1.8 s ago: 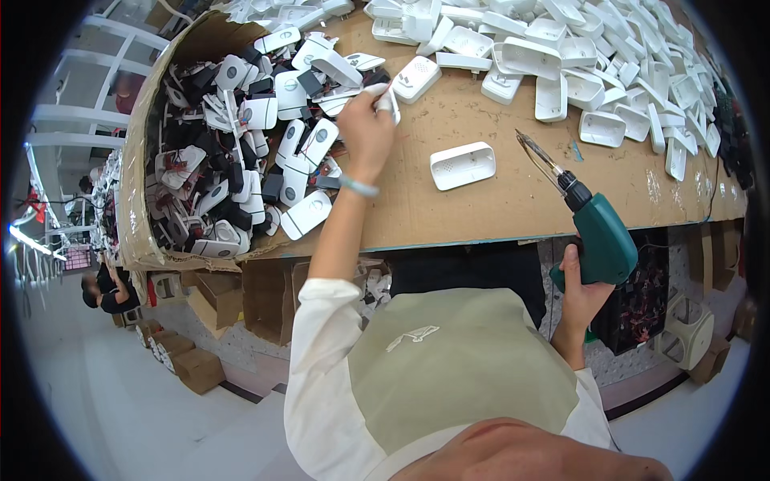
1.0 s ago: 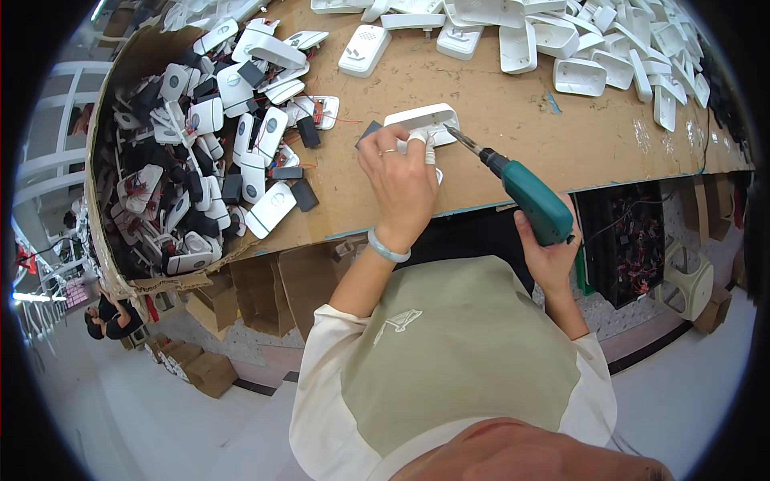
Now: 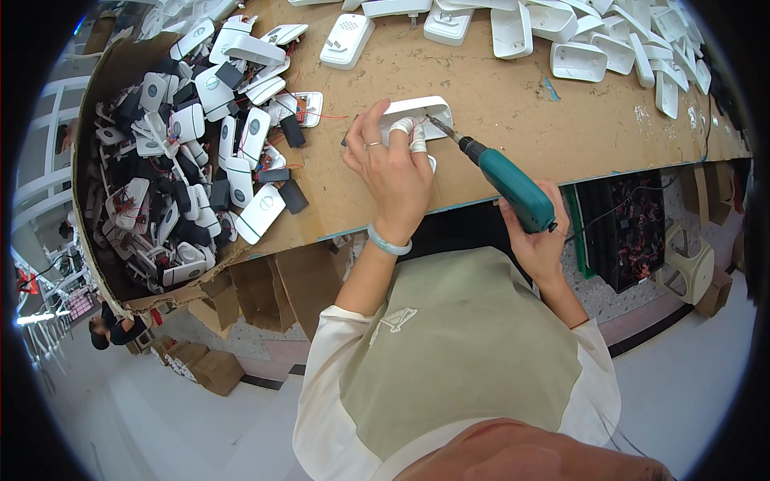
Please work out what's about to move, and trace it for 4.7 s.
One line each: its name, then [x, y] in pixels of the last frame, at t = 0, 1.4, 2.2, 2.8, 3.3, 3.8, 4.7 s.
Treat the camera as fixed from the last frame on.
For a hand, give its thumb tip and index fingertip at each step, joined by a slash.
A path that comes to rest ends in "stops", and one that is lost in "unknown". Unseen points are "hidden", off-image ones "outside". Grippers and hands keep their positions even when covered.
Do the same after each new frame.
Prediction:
green soldering gun: [513, 185] [524, 188] [531, 190] [511, 175] stops
left hand: [416, 138]/[407, 138] [413, 139]/[406, 140] [417, 146]/[411, 141] [414, 137]/[411, 122] stops

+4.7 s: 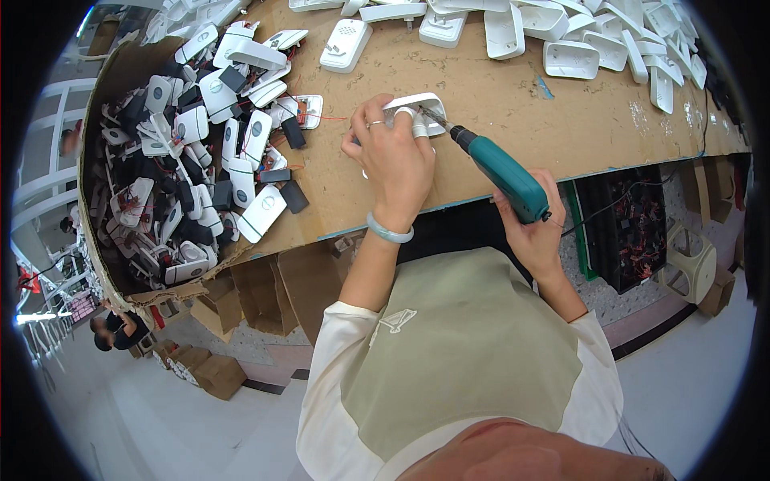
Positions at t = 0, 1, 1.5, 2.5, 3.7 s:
green soldering gun: [507, 174] [540, 185] [578, 171] [569, 169] [588, 164]
white plastic casing shell: [414, 115] [413, 114] [345, 232] hidden hidden
left hand: [414, 130]/[409, 124] [417, 127]/[409, 126] [341, 242]/[343, 228] [312, 251]/[305, 251] [327, 114]/[295, 90]
right hand: [499, 191]/[514, 184] [518, 201]/[531, 185] [548, 194]/[557, 181] [532, 191]/[543, 177] [549, 184]/[559, 173]

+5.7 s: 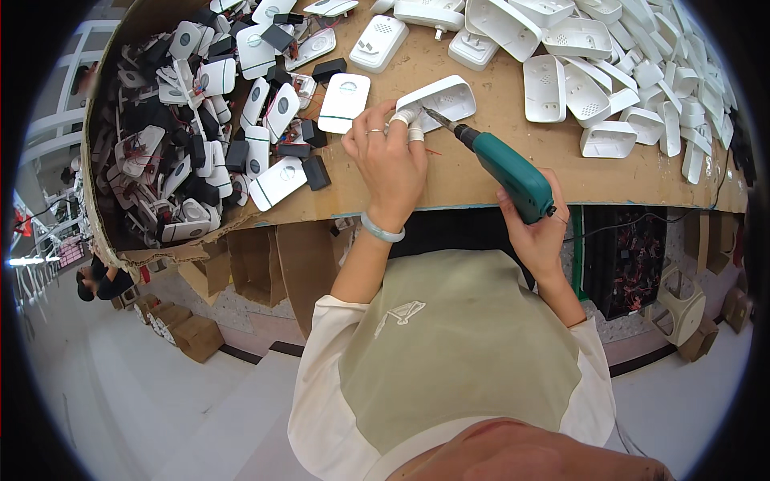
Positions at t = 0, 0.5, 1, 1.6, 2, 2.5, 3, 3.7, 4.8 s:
green soldering gun: [511, 172] [505, 173] [503, 175] [530, 184] [548, 202] [525, 177] [507, 168] [505, 171] [533, 181]
left hand: [413, 134]/[407, 121] [411, 135]/[407, 124] [412, 135]/[408, 122] [413, 138]/[407, 123] [416, 158]/[416, 156] [410, 124]/[404, 115] stops
right hand: [503, 190]/[513, 178] [499, 191]/[513, 182] [501, 194]/[513, 184] [513, 203]/[526, 192] [525, 217]/[538, 206] [511, 196]/[522, 187] [497, 187]/[510, 176] [497, 189]/[511, 178] [513, 201]/[527, 188]

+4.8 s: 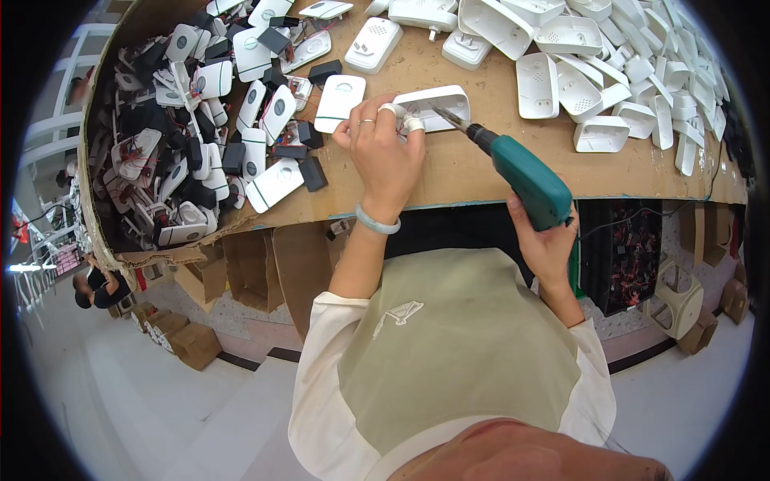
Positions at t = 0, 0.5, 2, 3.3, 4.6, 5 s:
green soldering gun: [528, 177] [563, 192] [566, 165] [608, 190] [608, 198] [604, 197]
white plastic casing shell: [431, 109] [432, 124] [355, 258] hidden hidden hidden
white cover with wired black box: hidden [352, 138] [341, 276] hidden hidden hidden
white plastic casing shell: [373, 44] [373, 44] [373, 44] [373, 44] [454, 113] [442, 102]
white cover with wired black box: [339, 103] [339, 103] [339, 103] [319, 130] [331, 147] [331, 147]
left hand: [408, 124]/[399, 113] [409, 145]/[396, 144] [360, 274]/[357, 274] [401, 126]/[383, 79] [444, 157]/[441, 152] [406, 143]/[382, 126]
right hand: [509, 198]/[522, 183] [532, 208]/[548, 195] [539, 197]/[550, 183] [574, 198]/[585, 189] [568, 208]/[583, 197] [564, 206]/[579, 196]

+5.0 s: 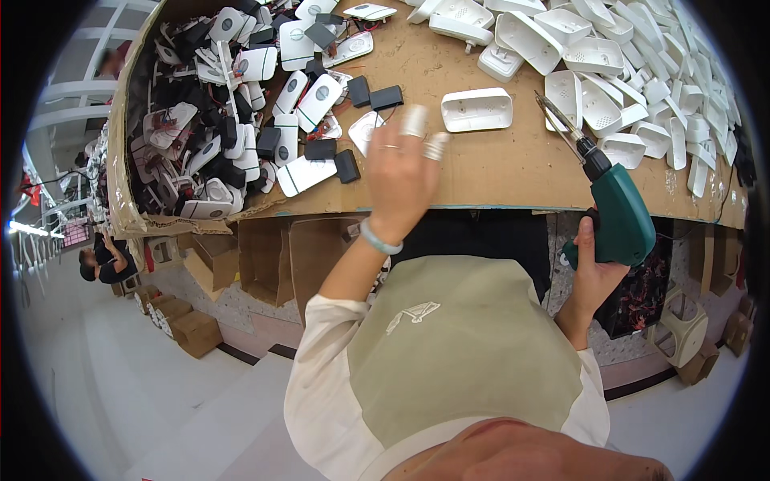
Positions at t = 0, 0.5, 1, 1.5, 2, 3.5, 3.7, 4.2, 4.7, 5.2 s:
green soldering gun: [621, 209] [605, 207] [591, 207] [557, 196] [533, 184] [537, 183] [558, 193] [576, 205] [567, 202] [535, 177]
white cover with wired black box: [367, 132] [377, 130] [388, 137] [412, 139] [396, 148] [396, 148] [396, 148] [425, 148] [428, 149] hidden
left hand: [440, 144]/[419, 125] [399, 143]/[395, 134] [421, 142]/[414, 129] [436, 140]/[440, 128] [452, 125]/[447, 114] [453, 125]/[449, 117] [453, 127]/[449, 118] [425, 124]/[403, 112] [433, 128]/[430, 121] [451, 116]/[447, 107]
right hand: [584, 216]/[598, 207] [570, 220]/[583, 210] [558, 222]/[572, 210] [540, 209]/[551, 202] [525, 198]/[538, 190] [526, 199]/[539, 190] [537, 208]/[551, 199] [549, 217]/[564, 206] [543, 214]/[556, 205] [525, 192]/[537, 184]

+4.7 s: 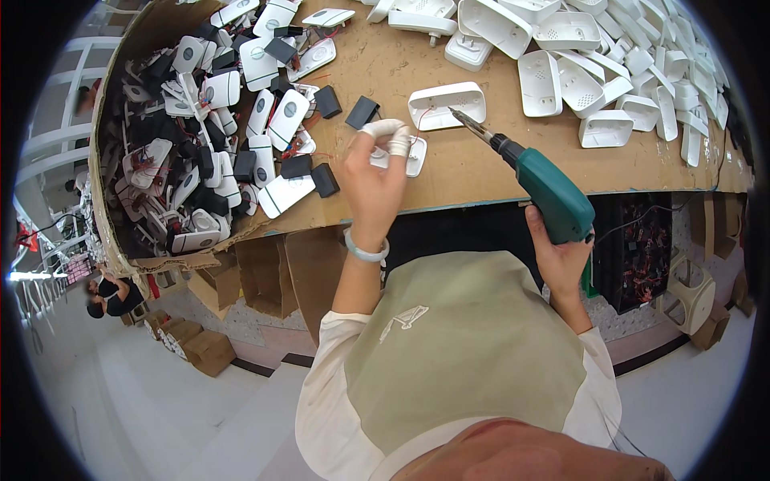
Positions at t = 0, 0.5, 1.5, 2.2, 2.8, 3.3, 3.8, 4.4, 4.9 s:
green soldering gun: [552, 191] [516, 169] [514, 167] [535, 177] [515, 168] [512, 170] [523, 174] [574, 195] [594, 189]
white plastic casing shell: [446, 106] [447, 105] [447, 107] [448, 107] [447, 107] [447, 107] [446, 111] [444, 115] [358, 246]
white cover with wired black box: [402, 154] hidden hidden hidden hidden hidden hidden [373, 145] [353, 271]
left hand: [403, 132]/[399, 126] [422, 117]/[416, 108] stops
right hand: [528, 206]/[541, 195] [507, 186]/[519, 176] [507, 184]/[520, 173] [519, 195]/[531, 185] [506, 186]/[520, 174] [505, 186]/[520, 177] [511, 191]/[525, 181] [543, 212]/[561, 196] [559, 205]/[575, 189]

